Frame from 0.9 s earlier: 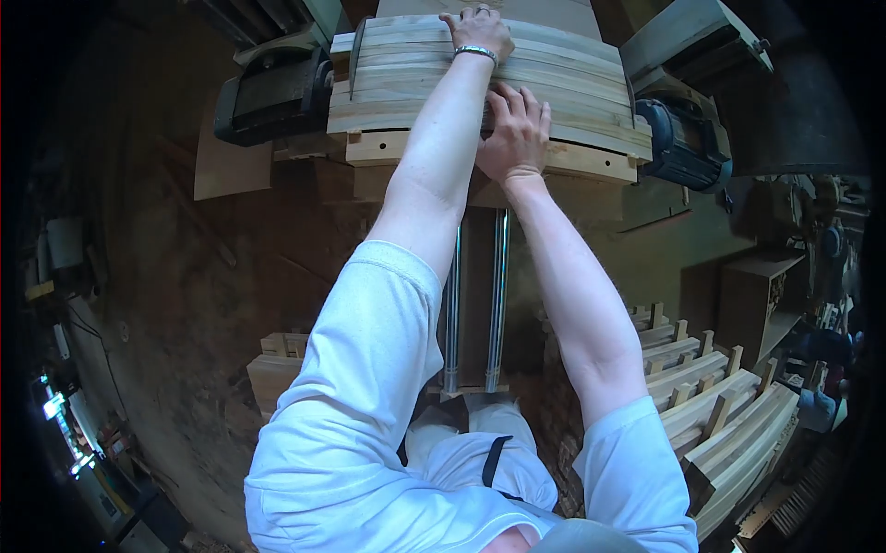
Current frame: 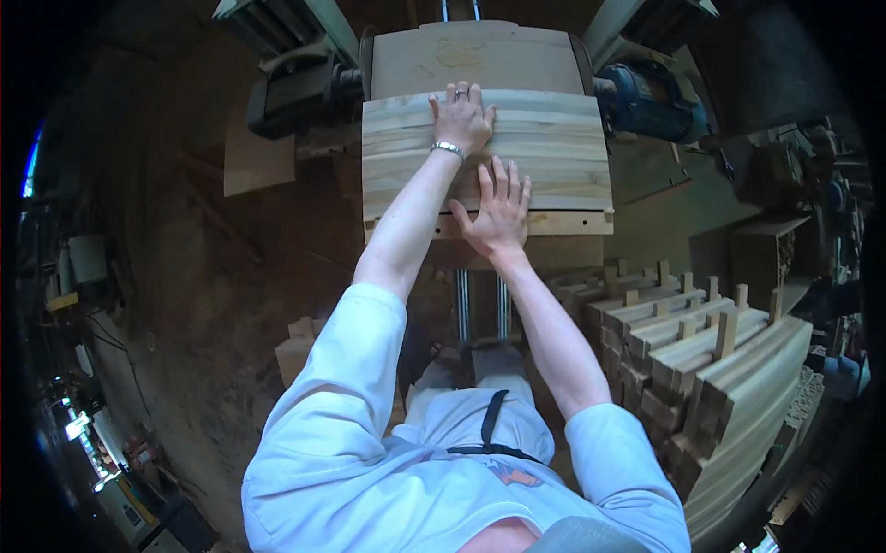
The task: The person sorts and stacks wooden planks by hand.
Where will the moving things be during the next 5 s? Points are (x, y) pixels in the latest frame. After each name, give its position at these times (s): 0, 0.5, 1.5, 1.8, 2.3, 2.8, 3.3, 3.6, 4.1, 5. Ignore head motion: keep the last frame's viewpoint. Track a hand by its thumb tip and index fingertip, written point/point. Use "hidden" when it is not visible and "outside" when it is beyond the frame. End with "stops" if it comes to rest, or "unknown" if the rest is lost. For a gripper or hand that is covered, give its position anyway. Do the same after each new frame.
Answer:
bundle of trimmed wooden planks: (485, 122) (488, 267) (420, 433) (502, 531) outside outside outside outside outside hidden
bundle of trimmed wooden planks: (487, 180) (486, 320) (536, 343) (555, 518) outside outside outside outside outside hidden
wooden sliding saw table: (480, 111) (422, 207) stops
left hand: (492, 107)/(476, 86) (512, 287)/(509, 238) (452, 509)/(400, 477) outside/(490, 551) outside outside outside outside outside (372, 522)/(367, 512)
right hand: (454, 201)/(485, 162) (592, 249)/(619, 247) (509, 378)/(549, 313) (556, 540)/(557, 495) outside outside outside outside outside outside

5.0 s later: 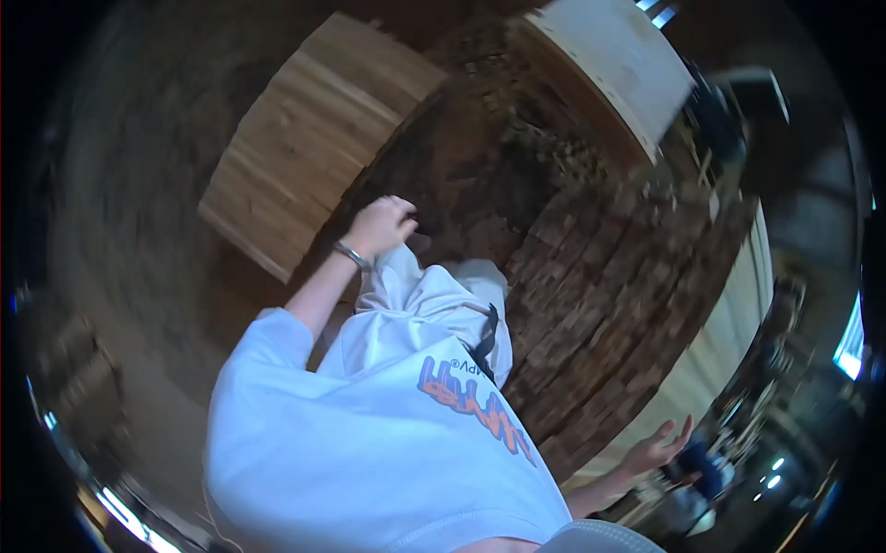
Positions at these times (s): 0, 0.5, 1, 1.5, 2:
bundle of untrimmed wooden planks: (253, 229) (253, 229) (259, 232) (232, 222) (335, 131)
left hand: (413, 224)/(409, 212) (275, 257)/(273, 264) (247, 236)/(255, 234) (239, 249)/(241, 244) (253, 227)/(257, 227)
right hand: (669, 421)/(683, 414) (406, 128)/(408, 125) (287, 224)/(295, 223) (241, 245)/(250, 244) (329, 156)/(342, 158)

